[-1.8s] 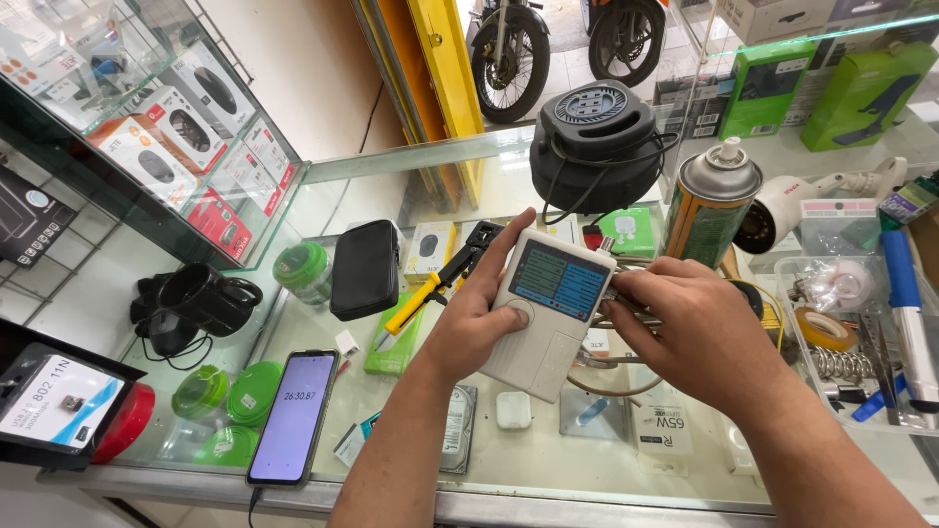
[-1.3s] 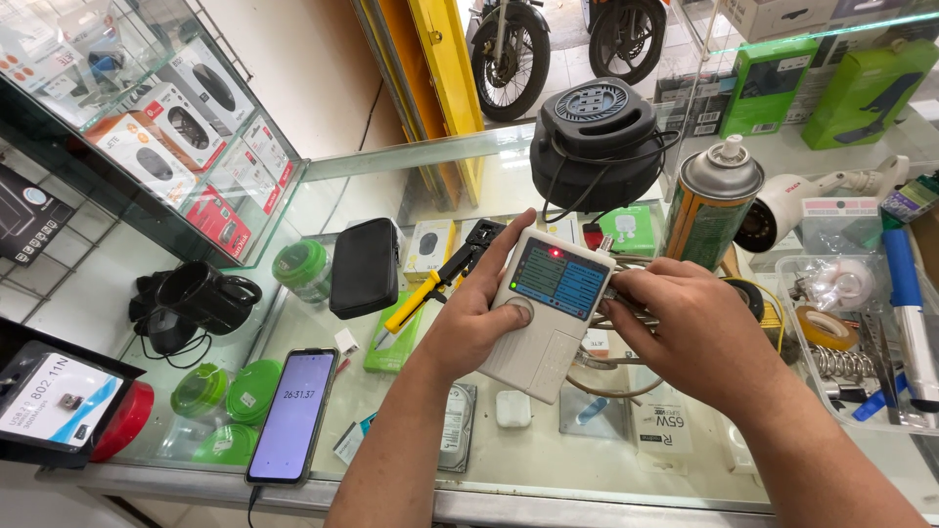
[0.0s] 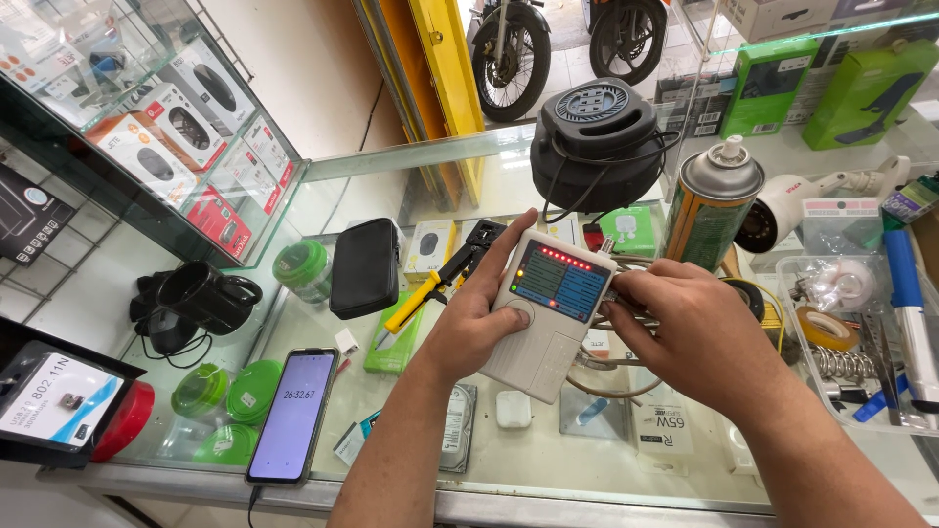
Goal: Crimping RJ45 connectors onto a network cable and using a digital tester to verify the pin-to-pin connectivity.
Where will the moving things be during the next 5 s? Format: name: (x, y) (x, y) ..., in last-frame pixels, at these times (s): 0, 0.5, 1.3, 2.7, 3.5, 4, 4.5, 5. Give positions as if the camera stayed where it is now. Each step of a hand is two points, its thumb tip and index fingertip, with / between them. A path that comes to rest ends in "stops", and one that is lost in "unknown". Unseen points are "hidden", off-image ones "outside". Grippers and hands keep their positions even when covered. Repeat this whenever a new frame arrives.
white network cable tester: (547, 314) (532, 309) (526, 309) (543, 312) (498, 290) (513, 300) (519, 305) (361, 242)
coiled beige network cable: (612, 348) (604, 339) (609, 340) (626, 347) (600, 299) (611, 305) stops
left hand: (519, 317)/(529, 214) (507, 281)/(511, 207) (502, 270)/(529, 222) (513, 269)/(539, 215) (447, 250)/(458, 201) (471, 271)/(490, 211) (482, 275)/(500, 220) (326, 212)/(326, 218)
right hand: (610, 307)/(620, 308) (594, 304)/(593, 293) (586, 301)/(584, 315) (602, 295)/(599, 309) (608, 294)/(619, 224) (550, 350)/(553, 340) (555, 362)/(560, 354) (537, 451)/(508, 422)

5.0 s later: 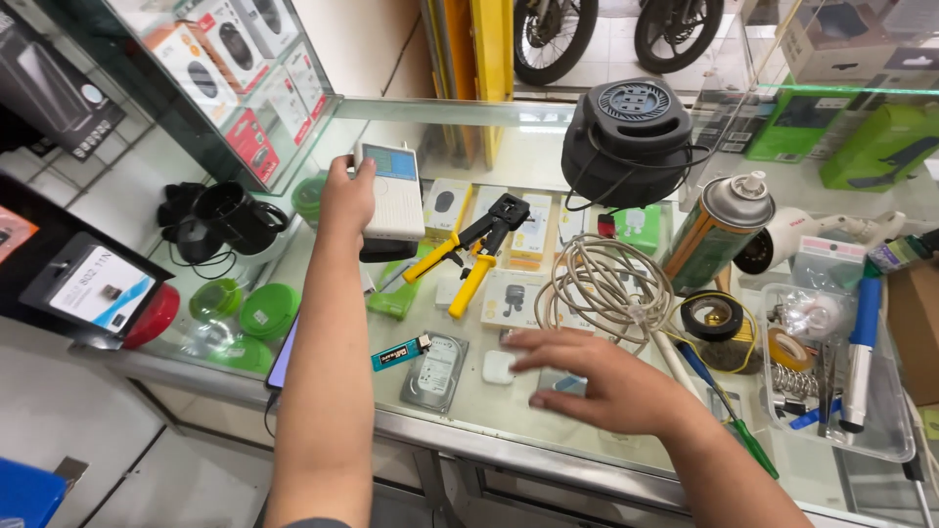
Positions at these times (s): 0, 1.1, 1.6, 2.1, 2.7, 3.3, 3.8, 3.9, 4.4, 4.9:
yellow and black crimping tool: (475, 248) (475, 252) (475, 251) (424, 198) (531, 232) (544, 250) (493, 243) (510, 252) (565, 293) (565, 292)
coiled beige network cable: (605, 293) (605, 293) (605, 293) (605, 293) (592, 306) (586, 316) (593, 314) (595, 313) (617, 329) (612, 325)
left hand: (365, 159)/(362, 163) (491, 294)/(438, 248) (489, 263)/(459, 258) (405, 257)/(447, 221) (520, 300)/(522, 206) (509, 276)/(486, 209) (487, 319)/(555, 258) (497, 327)/(564, 268) (532, 363)/(592, 323) (530, 358)/(577, 332)
right hand: (530, 403)/(509, 377) (851, 366)/(781, 329) outside/(761, 525) (719, 430)/(708, 420) (642, 287)/(632, 288) (643, 268)/(618, 267) (630, 290)/(615, 278) (635, 291)/(619, 280) (629, 293)/(616, 279) (633, 285)/(633, 284)

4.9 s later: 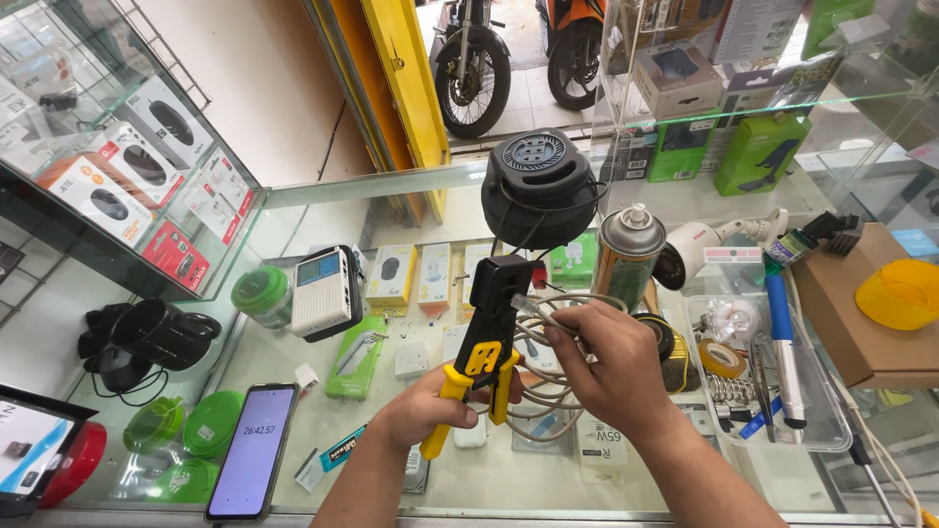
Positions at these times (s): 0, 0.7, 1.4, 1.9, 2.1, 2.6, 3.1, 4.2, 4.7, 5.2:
yellow and black crimping tool: (486, 349) (486, 348) (461, 318) (445, 316) (443, 316) (475, 307) (487, 314) (491, 308) stops
coiled beige network cable: (546, 370) (544, 365) (536, 387) (530, 439) (545, 483) (585, 482) stops
left hand: (471, 422)/(516, 382) (475, 420)/(515, 375) (471, 392)/(464, 308) (455, 396)/(468, 309) (450, 389)/(466, 307) (468, 385)/(474, 301) (484, 399)/(495, 315) (491, 365)/(490, 348) (490, 362)/(488, 354) (492, 366)/(486, 356)
right hand: (550, 328)/(553, 326) (562, 322)/(566, 320) (596, 302)/(601, 292) (536, 269)/(526, 285) (527, 279)/(517, 301) (539, 290)/(532, 315) (542, 291)/(536, 316) (542, 292)/(536, 316) stops

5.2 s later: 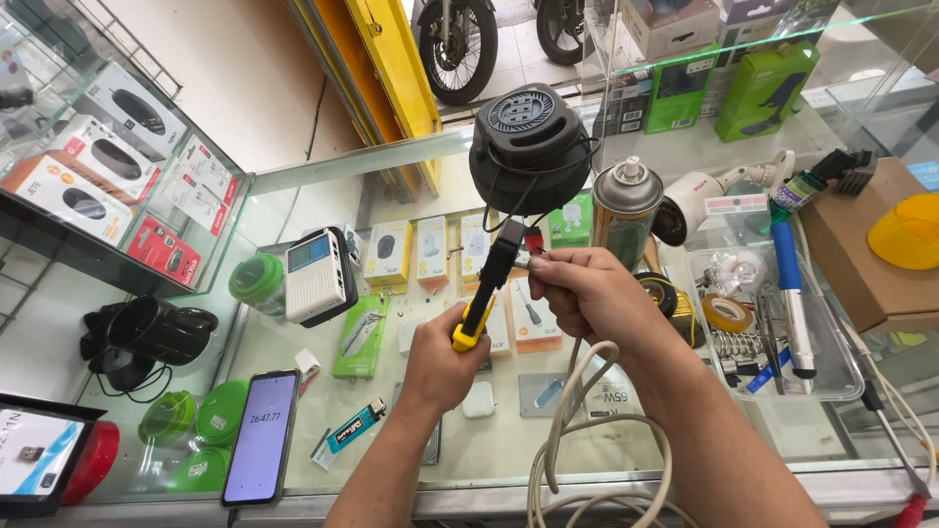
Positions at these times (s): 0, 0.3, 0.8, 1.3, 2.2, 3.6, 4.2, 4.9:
yellow and black crimping tool: (487, 285) (487, 284) (486, 288) (489, 288) (490, 288) (432, 281) (434, 301) (433, 301)
coiled beige network cable: (594, 449) (595, 448) (593, 447) (593, 447) (589, 444) (551, 436) (537, 412) (575, 456)
left hand: (488, 340)/(482, 331) (484, 344)/(478, 322) (481, 356)/(478, 290) (488, 365)/(492, 293) (492, 345)/(486, 335) (467, 343)/(448, 283) (465, 351)/(450, 282) (469, 357)/(462, 288)
right hand: (534, 265)/(532, 294) (535, 266)/(531, 293) (534, 267)/(530, 294) (533, 266)/(530, 292) (534, 264)/(533, 291) (530, 312)/(525, 324) (515, 368)/(512, 342) (581, 230)/(556, 238)

